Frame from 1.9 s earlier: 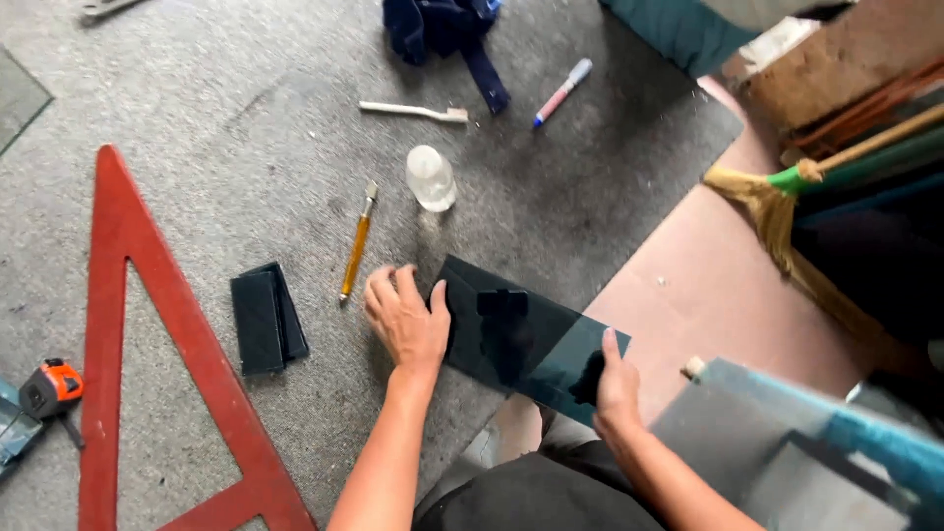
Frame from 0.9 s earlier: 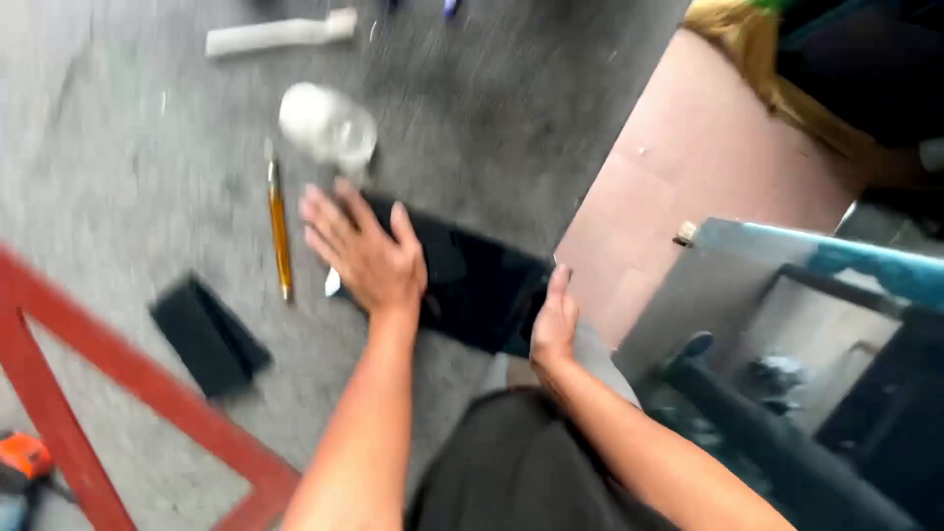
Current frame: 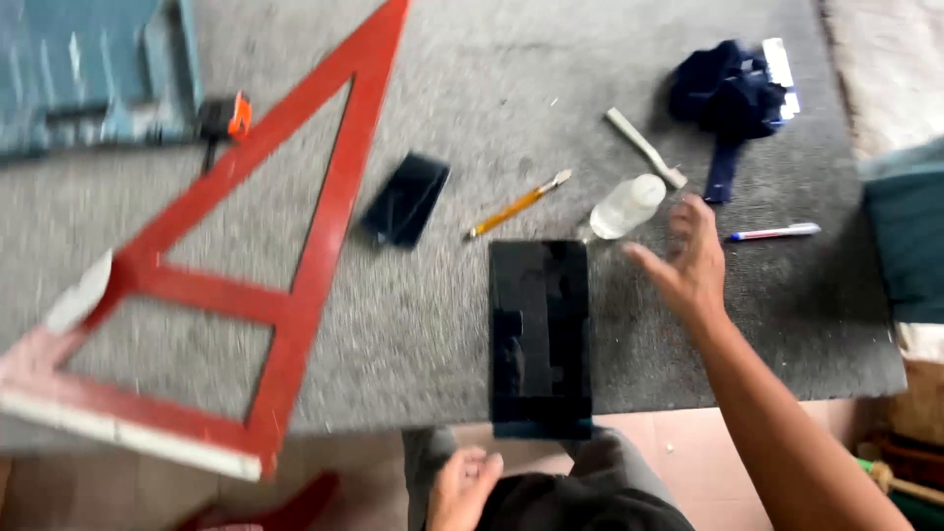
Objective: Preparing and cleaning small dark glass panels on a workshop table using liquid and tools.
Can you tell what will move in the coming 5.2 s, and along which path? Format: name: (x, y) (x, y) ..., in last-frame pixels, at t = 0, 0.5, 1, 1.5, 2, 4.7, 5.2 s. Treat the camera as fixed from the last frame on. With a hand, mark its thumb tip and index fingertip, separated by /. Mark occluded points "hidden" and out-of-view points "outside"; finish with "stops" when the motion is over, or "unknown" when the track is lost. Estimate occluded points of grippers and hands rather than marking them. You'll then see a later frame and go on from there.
large dark glass panel: (540, 338) (543, 333) (542, 339) (542, 338) (543, 332) hidden (531, 301)
clear plastic squeeze bottle: (625, 208) (633, 271) (652, 414) (643, 422) (614, 425) hidden hidden
left hand: (498, 458)/(486, 458) (530, 425)/(529, 430) (530, 433)/(541, 444) (535, 430)/(544, 444) (538, 430)/(536, 433) unknown
right hand: (627, 250)/(682, 196) (614, 311)/(628, 256) (663, 454)/(651, 397) (655, 472)/(658, 406) (618, 477)/(645, 420) unknown

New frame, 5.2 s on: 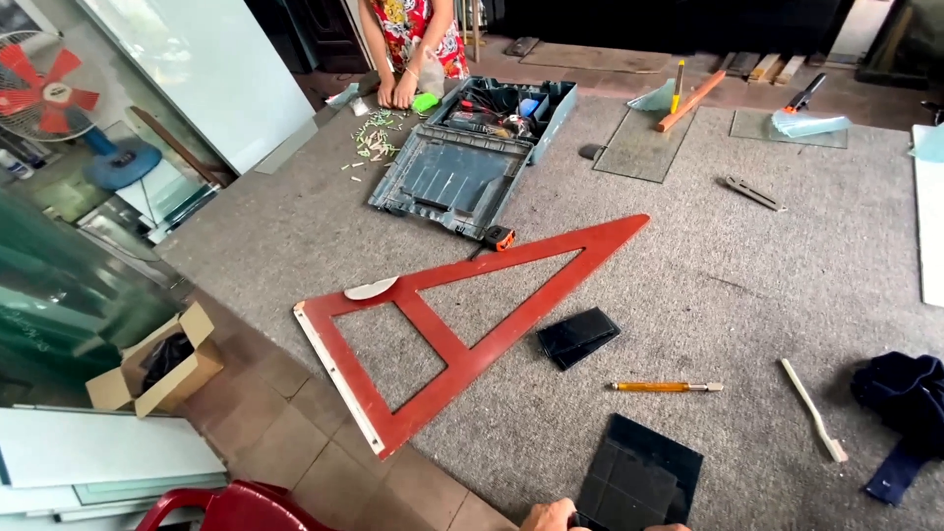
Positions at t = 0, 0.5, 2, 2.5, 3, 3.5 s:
large dark glass panel: (637, 484) (647, 486) (633, 509) (630, 496) (639, 512) outside
small dark glass strip: hidden hidden (548, 296) (567, 321) (583, 334) (583, 334)
left hand: (592, 517)/(565, 524) (585, 514)/(569, 504) (521, 307)/(517, 324) (546, 320)/(539, 331) (655, 476)/(654, 433) (669, 510)/(662, 462)

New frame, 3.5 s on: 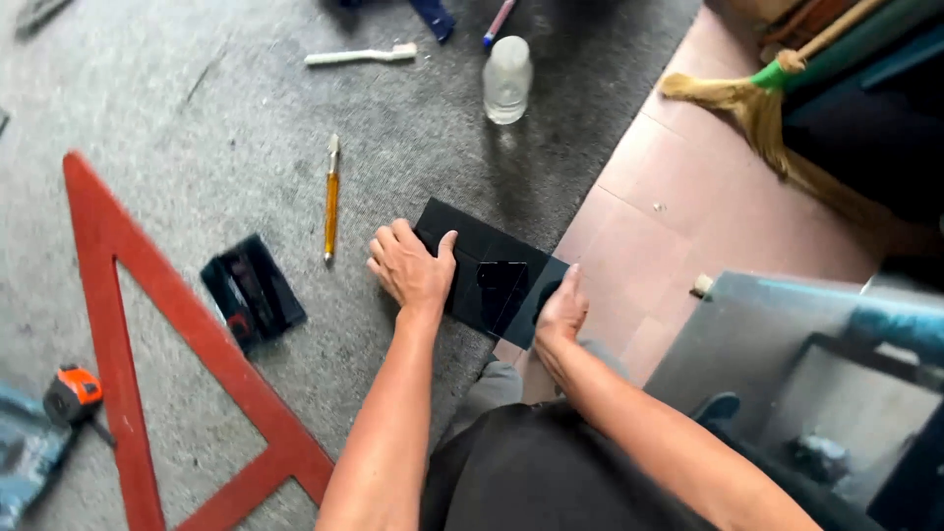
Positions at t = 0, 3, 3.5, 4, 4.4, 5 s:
large dark glass panel: (484, 276) (479, 277) (472, 272) (472, 262) stops
clear plastic squeeze bottle: (507, 80) (514, 105) (579, 179) (578, 211) (570, 226) (528, 294)
left hand: (455, 237)/(409, 234) (532, 305)/(537, 315) (529, 300)/(529, 306) (529, 300)/(536, 299) stops
right hand: (576, 267)/(568, 294) (519, 140)/(497, 87) (611, 194)/(562, 159) (610, 220)/(573, 188) (601, 233)/(571, 198) (558, 289)/(526, 266)

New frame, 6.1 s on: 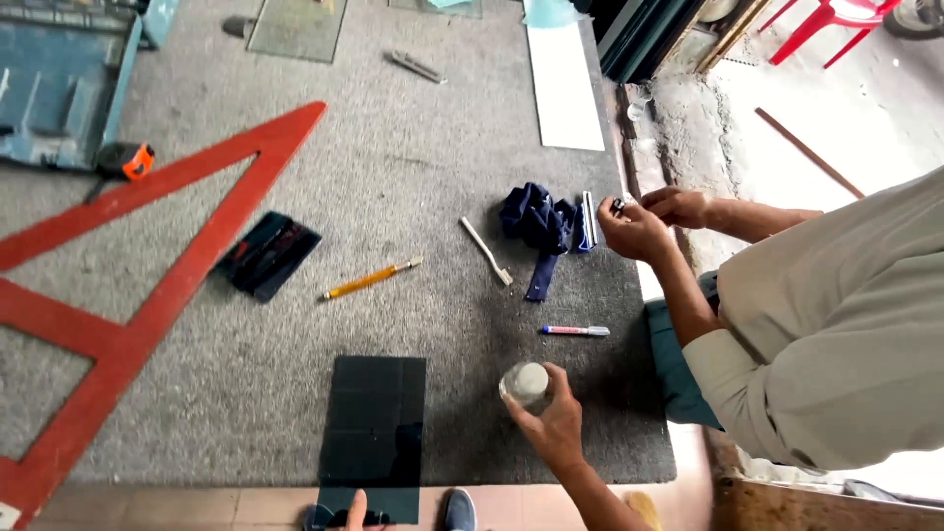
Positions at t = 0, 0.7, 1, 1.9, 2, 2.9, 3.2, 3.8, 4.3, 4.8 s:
large dark glass panel: hidden (360, 431) (359, 440) (368, 416) (367, 412) (372, 415) (371, 412) (376, 444) (385, 464) (377, 469)
small dark glass strip: hidden hidden hidden hidden hidden (327, 387) (244, 344) (238, 353) stops
right hand: (508, 399)/(539, 370) (376, 496)/(374, 473) (391, 516)/(378, 482) (395, 467)/(399, 457) (395, 455)/(399, 445) (394, 432)/(412, 397) (404, 482)/(416, 471) (426, 530)/outside (441, 526)/(410, 513) outside/(391, 515)

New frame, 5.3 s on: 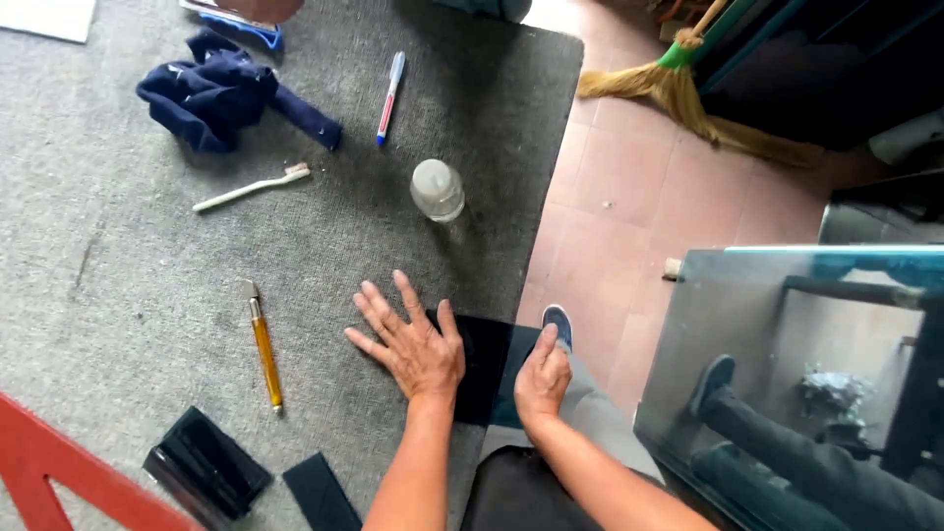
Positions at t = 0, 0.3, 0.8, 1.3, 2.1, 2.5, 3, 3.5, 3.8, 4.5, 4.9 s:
large dark glass panel: (484, 369) (483, 361) (490, 373) (490, 372) (466, 353) (462, 348) (458, 351) (458, 350) (456, 345) (450, 351) (458, 367)
clear plastic squeeze bottle: (438, 192) (438, 192) (438, 192) (438, 192) (428, 180) (469, 235) (526, 286) (524, 301) (515, 326) (484, 354) (422, 184)
left hand: (450, 295)/(400, 266) (446, 295)/(400, 266) (436, 295)/(397, 268) (440, 297)/(386, 272) (516, 410)/(516, 420) (507, 367)/(514, 364) (501, 368)/(508, 361) (499, 366)/(510, 358) (497, 359)/(509, 351) (496, 358)/(516, 349) (498, 378)/(519, 374)
right hand: (556, 323)/(532, 347) (552, 319)/(530, 348) (544, 324)/(526, 361) (550, 330)/(548, 328) (450, 218)/(424, 154) (500, 242)/(448, 215) (560, 283)/(507, 257) (557, 297)/(510, 267) (546, 322)/(504, 288) (520, 343)/(468, 320) (442, 212)/(416, 158)

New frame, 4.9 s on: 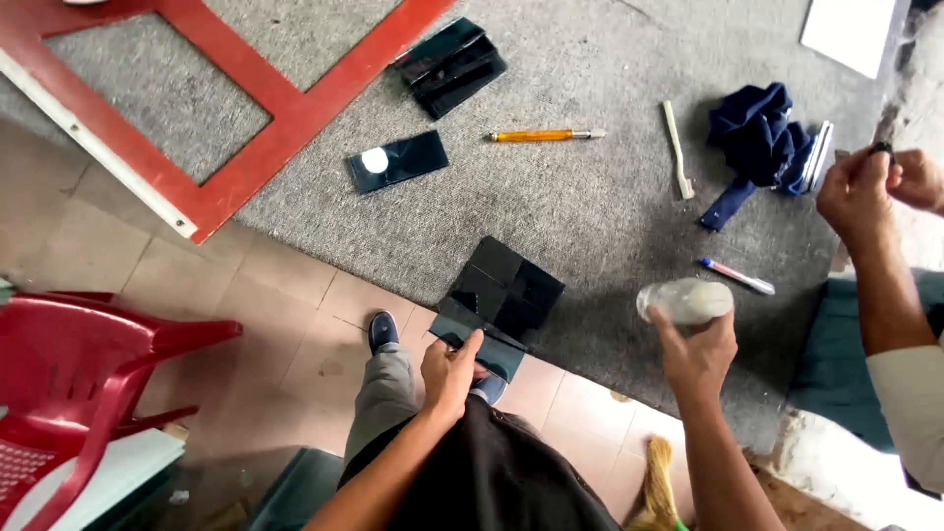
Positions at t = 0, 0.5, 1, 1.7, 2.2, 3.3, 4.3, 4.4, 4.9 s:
large dark glass panel: (500, 302) (502, 302) (491, 295) (503, 289) (501, 289) (514, 290) (529, 284) (527, 278) (519, 275)
small dark glass strip: hidden hidden hidden hidden hidden (477, 284) (449, 222) (418, 208) (406, 159)
left hand: (479, 337)/(471, 355) (481, 333)/(468, 352) (488, 329)/(487, 349) (486, 311)/(469, 327) (469, 312)/(431, 272) (482, 288)/(473, 264) (456, 250)/(437, 237) (421, 230)/(399, 222) (392, 166)/(380, 130)
right hand: (651, 314)/(702, 300) (578, 352)/(588, 329) (499, 302)/(515, 242) (499, 350)/(502, 337) (507, 331)/(499, 301) (507, 317)/(503, 314) (539, 308)/(531, 278) (523, 315)/(525, 277) (529, 340)/(528, 342)

